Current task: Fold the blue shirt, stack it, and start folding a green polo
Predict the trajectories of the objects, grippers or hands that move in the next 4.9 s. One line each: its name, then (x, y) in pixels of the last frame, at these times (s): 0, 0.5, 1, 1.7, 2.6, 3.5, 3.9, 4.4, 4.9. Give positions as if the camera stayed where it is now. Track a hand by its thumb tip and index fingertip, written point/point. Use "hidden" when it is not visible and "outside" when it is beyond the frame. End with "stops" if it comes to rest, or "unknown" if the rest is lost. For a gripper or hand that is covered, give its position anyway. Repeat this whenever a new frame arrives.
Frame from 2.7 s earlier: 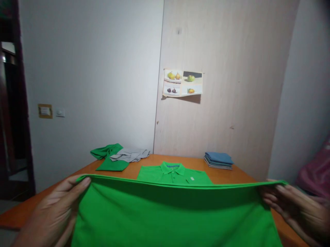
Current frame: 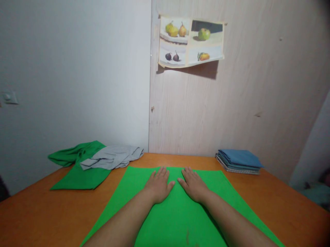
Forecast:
right hand: (178, 180)/(182, 171) (177, 180)/(182, 170) (182, 178)/(190, 168) (212, 173)/(217, 170) (209, 192)/(215, 183) unknown

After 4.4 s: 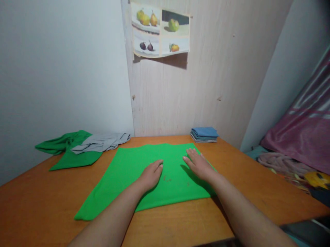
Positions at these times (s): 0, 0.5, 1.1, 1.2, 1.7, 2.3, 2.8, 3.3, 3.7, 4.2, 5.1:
left hand: (163, 166)/(164, 162) (171, 175)/(167, 165) (171, 176)/(167, 165) (171, 176)/(167, 165) (172, 177)/(168, 166) (164, 172)/(163, 160) (162, 173)/(161, 163) (158, 171)/(149, 162) (143, 170)/(132, 164) (124, 169)/(115, 165) (129, 194)/(124, 178)

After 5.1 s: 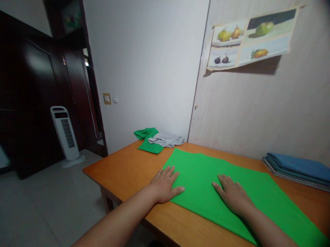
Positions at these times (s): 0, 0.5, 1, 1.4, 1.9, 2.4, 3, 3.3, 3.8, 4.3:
left hand: (185, 189)/(180, 173) (179, 177)/(172, 165) (183, 172)/(173, 161) (190, 167)/(182, 159) (195, 162)/(187, 156) (194, 158)/(186, 154) (205, 163)/(198, 156) (206, 165)/(200, 158) (232, 185)/(228, 180) (286, 234)/(279, 224)

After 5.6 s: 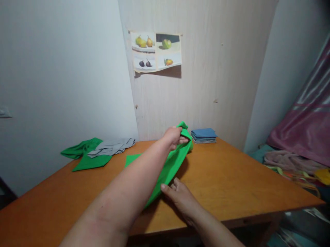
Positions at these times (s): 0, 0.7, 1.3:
bright green polo shirt: (168, 165) (167, 171) (156, 147)
left hand: (183, 128)/(185, 129) (125, 109)/(128, 109) (120, 113)/(120, 116)

